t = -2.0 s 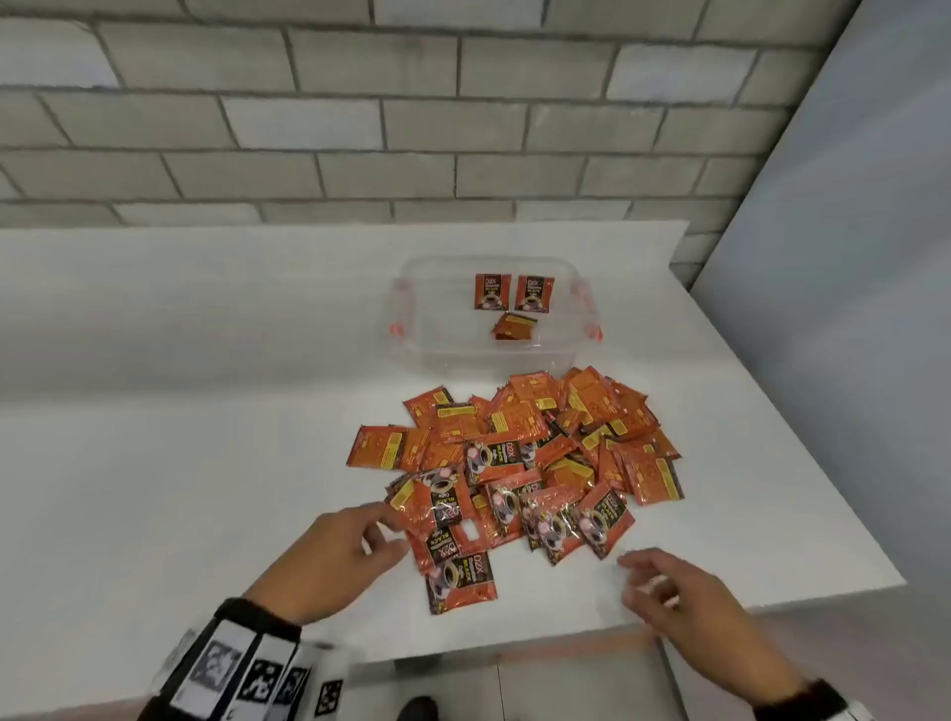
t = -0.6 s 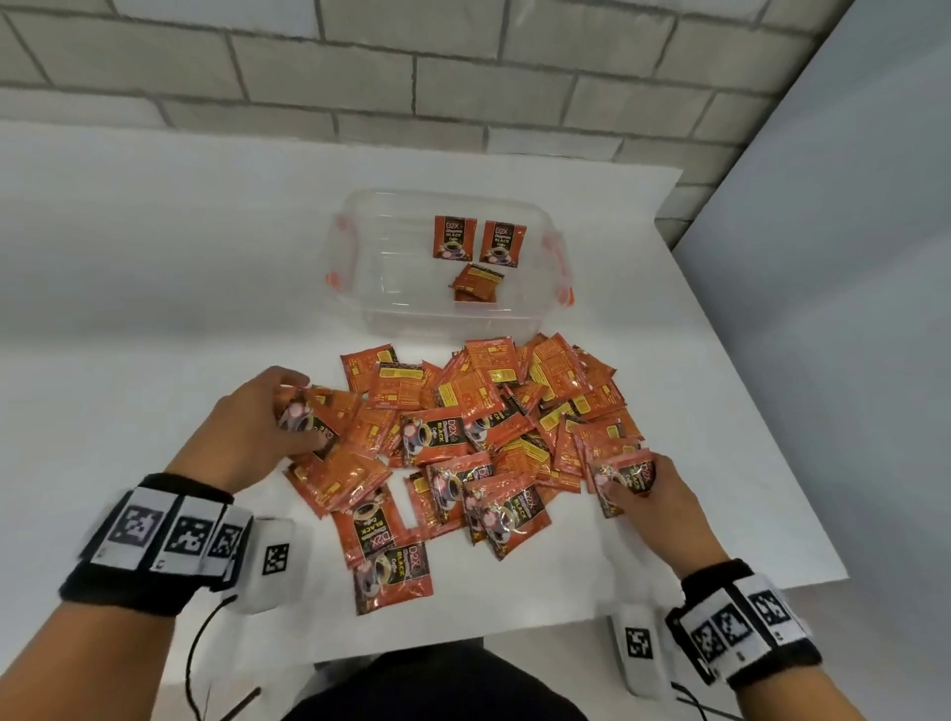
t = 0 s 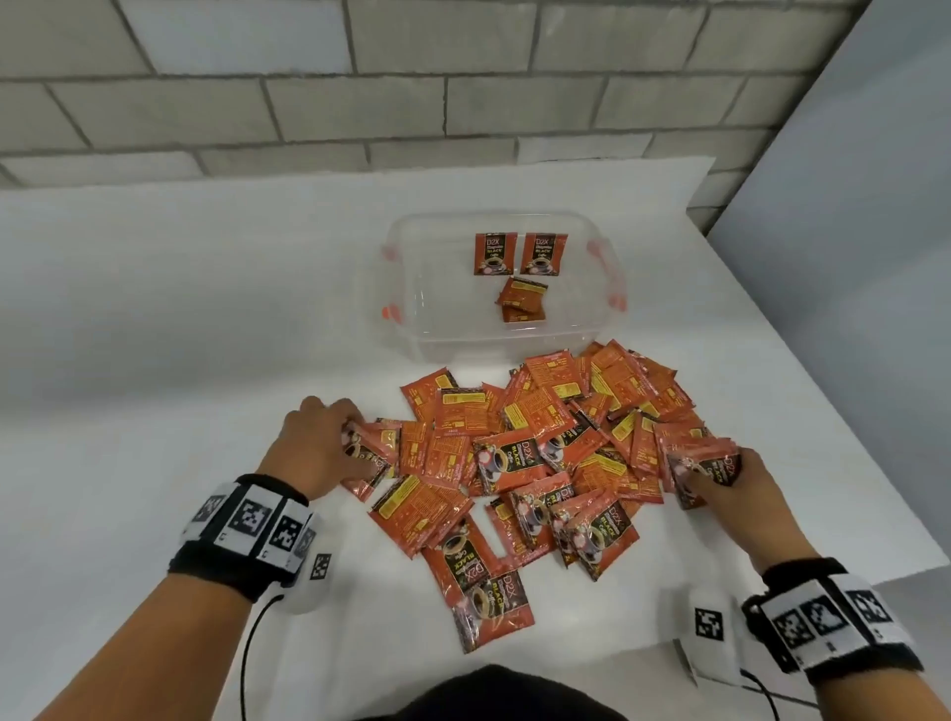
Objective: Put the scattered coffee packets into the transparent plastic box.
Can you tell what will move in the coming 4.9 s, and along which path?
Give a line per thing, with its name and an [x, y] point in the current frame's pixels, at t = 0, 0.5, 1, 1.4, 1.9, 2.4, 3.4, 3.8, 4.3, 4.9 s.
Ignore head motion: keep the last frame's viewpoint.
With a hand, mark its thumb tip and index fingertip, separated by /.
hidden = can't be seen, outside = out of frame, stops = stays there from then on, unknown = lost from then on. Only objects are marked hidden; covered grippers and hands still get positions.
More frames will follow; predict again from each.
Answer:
bunch of orange coffee packets: [369, 450] [374, 402] [477, 284] [477, 314] [471, 313] [471, 313] [471, 313] [471, 313] hidden hidden
bunch of orange coffee packets: [701, 467] [710, 458] [557, 263] [536, 320] [541, 312] [541, 312] [541, 312] [541, 312] hidden hidden
bunch of orange coffee packets: hidden hidden hidden hidden [384, 415] [379, 408] [475, 391] [462, 361] [513, 284] [507, 296]
bunch of orange coffee packets: hidden hidden hidden hidden [553, 372] [572, 396] [565, 370] [604, 364] [558, 268] [560, 308]
left hand: [372, 469]/[360, 427] [382, 417]/[377, 402] [483, 268]/[481, 277] [484, 303]/[461, 286] [396, 395]/[383, 363] [383, 406]/[379, 384] [472, 425]/[458, 388] [453, 379]/[459, 363] [503, 285]/[497, 292] [543, 295]/[539, 289]
right hand: [676, 470]/[704, 459] [689, 455]/[711, 443] [559, 263]/[568, 248] [539, 297]/[555, 284] [537, 399]/[566, 398] [575, 376]/[580, 363] [561, 384]/[586, 366] [603, 359]/[618, 344] [555, 261]/[566, 264] [653, 323]/[662, 310]

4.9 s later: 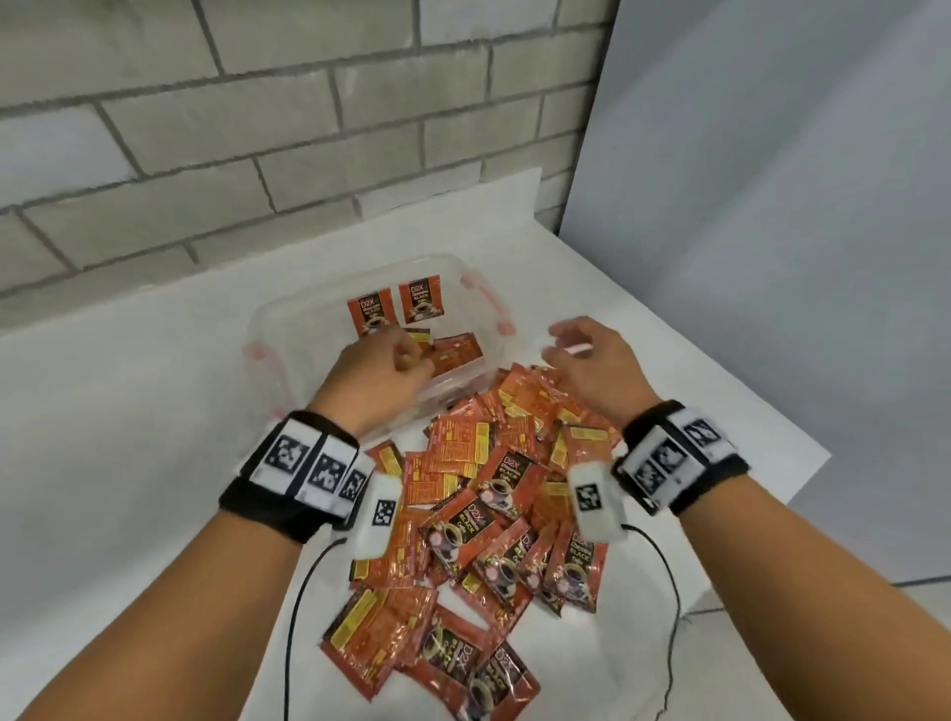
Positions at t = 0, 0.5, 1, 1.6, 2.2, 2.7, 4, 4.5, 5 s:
bunch of orange coffee packets: [459, 442] [479, 437] [479, 436] [489, 447] [512, 476] [512, 461] [379, 379] hidden hidden
bunch of orange coffee packets: [582, 446] [584, 448] [619, 446] [596, 464] [620, 432] [620, 419] [412, 346] stops
bunch of orange coffee packets: hidden hidden hidden hidden hidden hidden hidden [527, 397] [542, 418]
left hand: [432, 356]/[426, 350] [465, 453]/[477, 402] [472, 457]/[460, 418] [484, 468]/[475, 442] [501, 512]/[510, 446] [506, 491]/[499, 437] [370, 368]/[341, 335] [461, 445]/[471, 427] [464, 465]/[470, 413]
right hand: [542, 346]/[546, 331] [582, 452]/[610, 426] [611, 449]/[617, 438] [588, 476]/[603, 442] [605, 441]/[622, 420] [610, 433]/[627, 422] [429, 339]/[436, 315] [530, 418]/[541, 410] [528, 443]/[536, 405]

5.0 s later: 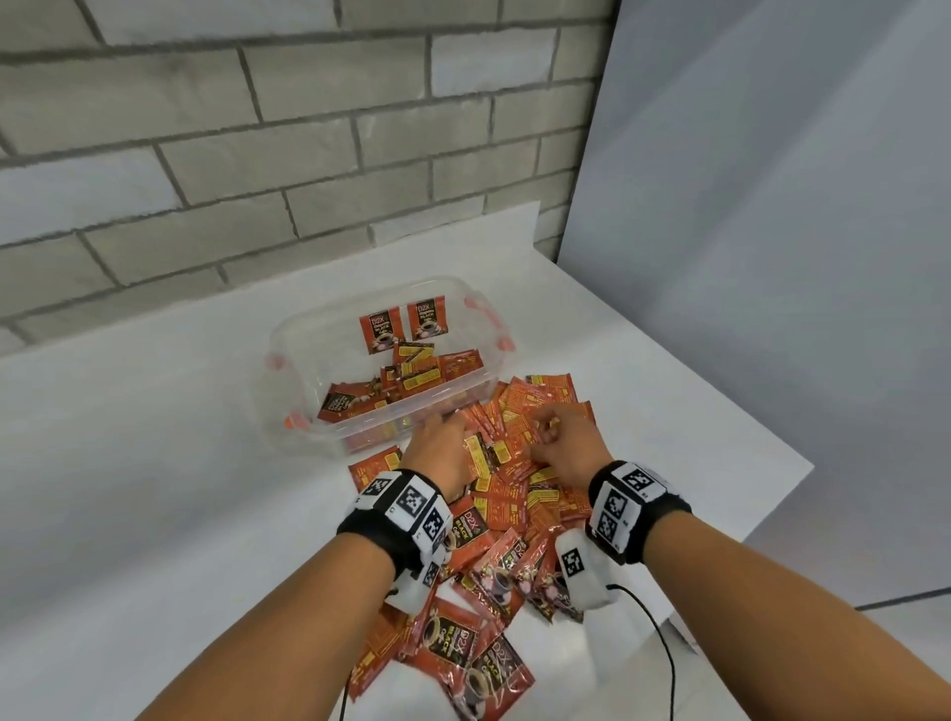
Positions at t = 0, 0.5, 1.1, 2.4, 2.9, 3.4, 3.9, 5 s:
bunch of orange coffee packets: [478, 446] [474, 436] [483, 442] [472, 440] [475, 436] [481, 440] [485, 404] [387, 393]
bunch of orange coffee packets: [538, 427] [577, 422] [589, 414] [513, 435] [538, 405] [535, 405] [564, 370] [435, 372]
left hand: [464, 470]/[470, 422] [466, 457]/[457, 424] [477, 469]/[454, 418] [465, 469]/[460, 430] [462, 469]/[457, 436] [462, 465]/[453, 411] [482, 409]/[477, 381] [399, 406]/[395, 405]
right hand: [525, 450]/[533, 415] [593, 412]/[592, 410] [583, 416]/[605, 403] [501, 460]/[523, 428] [536, 415]/[548, 386] [532, 421]/[549, 391] [574, 367]/[577, 361] [456, 379]/[462, 386]

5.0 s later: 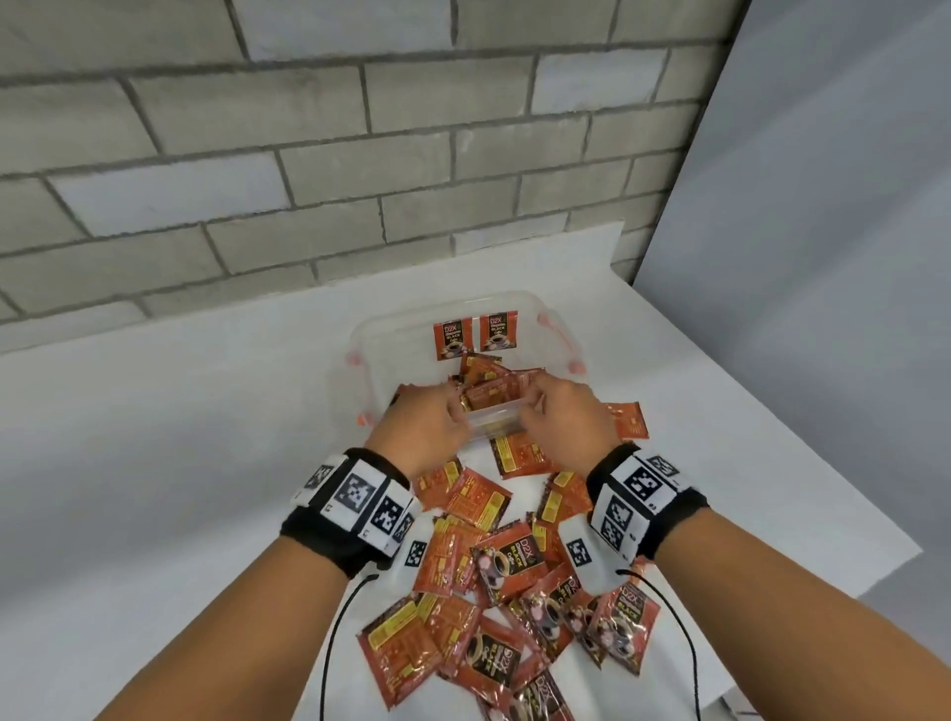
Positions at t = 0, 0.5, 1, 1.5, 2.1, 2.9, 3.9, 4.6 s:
bunch of orange coffee packets: [477, 500] [490, 506] [495, 489] [503, 551] [512, 532] [532, 501] [558, 497] [542, 433]
bunch of orange coffee packets: hidden hidden hidden [653, 593] [647, 621] [584, 528] [614, 526] [621, 408]
left hand: [468, 419]/[464, 418] [471, 512]/[486, 471] [488, 495]/[491, 456] [504, 604]/[516, 527] [513, 566]/[509, 505] [543, 543]/[541, 476] [548, 539]/[555, 475] [549, 471]/[550, 432]
right hand: [526, 399]/[531, 407] [524, 456]/[545, 448] [604, 435]/[600, 427] [645, 612]/[651, 571] [647, 677]/[630, 589] [582, 574]/[579, 509] [607, 572]/[601, 516] [595, 429]/[614, 408]

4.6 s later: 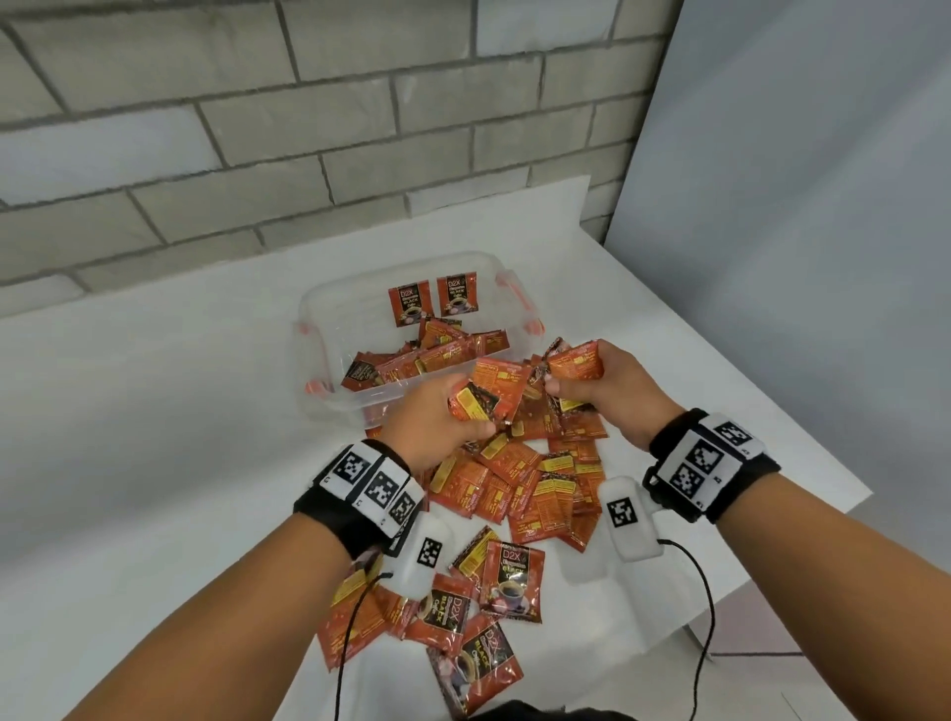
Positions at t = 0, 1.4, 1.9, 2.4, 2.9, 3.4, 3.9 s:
bunch of orange coffee packets: [489, 392] [383, 360] stops
bunch of orange coffee packets: [574, 364] [464, 329] stops
bunch of orange coffee packets: hidden hidden [530, 421] [525, 422] [524, 427] [518, 455] [524, 472]
bunch of orange coffee packets: hidden [543, 377] [543, 378] [573, 359] [549, 415] [543, 429] [552, 417]
left hand: [496, 429]/[498, 391] [510, 368]/[506, 361] [514, 437]/[512, 395] [521, 440]/[510, 386] [524, 446]/[515, 397] [530, 503]/[511, 445] [524, 504]/[520, 439]
right hand: [543, 386]/[563, 365] [529, 291]/[532, 276] [546, 390]/[558, 374] [587, 375]/[593, 364] [546, 439]/[540, 397] [534, 450]/[537, 412] [543, 429]/[551, 403]

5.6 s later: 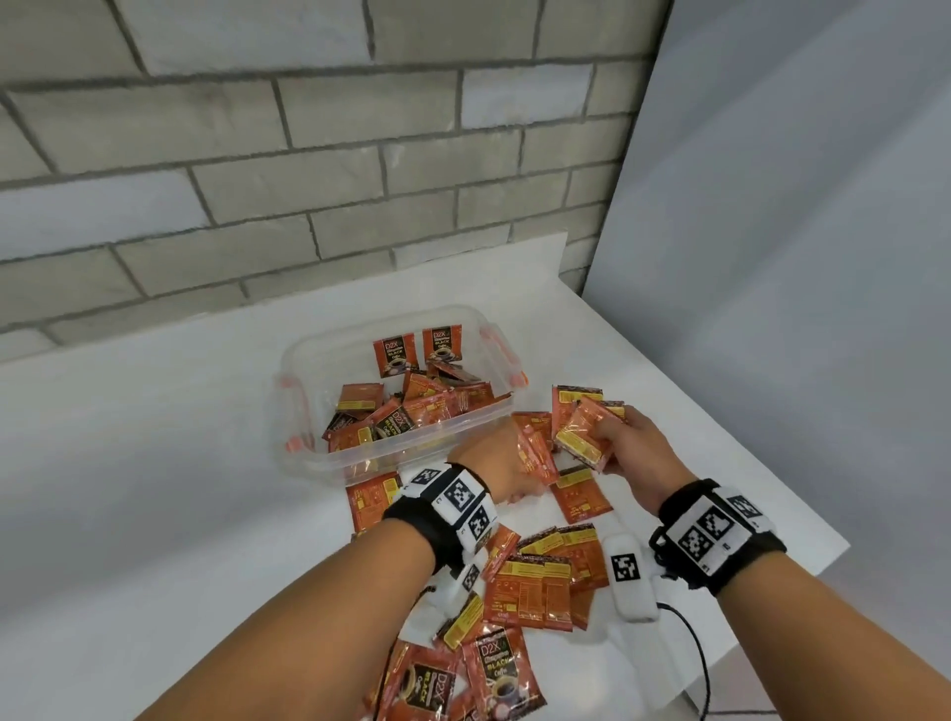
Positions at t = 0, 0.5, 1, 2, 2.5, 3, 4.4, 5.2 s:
bunch of orange coffee packets: [535, 449] [376, 384] [385, 405] [381, 404] [381, 404] [381, 404] hidden hidden
bunch of orange coffee packets: [587, 427] [429, 359] [435, 377] [435, 377] [435, 377] [435, 377] [435, 377] hidden
bunch of orange coffee packets: hidden [456, 534] [456, 534] [467, 532] [472, 524] [482, 535] [422, 415] [391, 384]
bunch of orange coffee packets: hidden hidden hidden [568, 437] [589, 466] [580, 492] [518, 384] [435, 372]
left hand: [545, 486]/[513, 430] [359, 381]/[355, 388] [383, 384]/[362, 373] [442, 512]/[450, 492] [465, 503]/[470, 480] [480, 535]/[466, 511] [413, 379]/[418, 368] [373, 366]/[350, 355]
right hand: [594, 430]/[586, 418] [451, 365]/[448, 364] [452, 354]/[463, 340] [557, 451]/[580, 424] [591, 472]/[583, 454] [586, 519]/[587, 475] [528, 379]/[528, 374] [437, 359]/[463, 339]

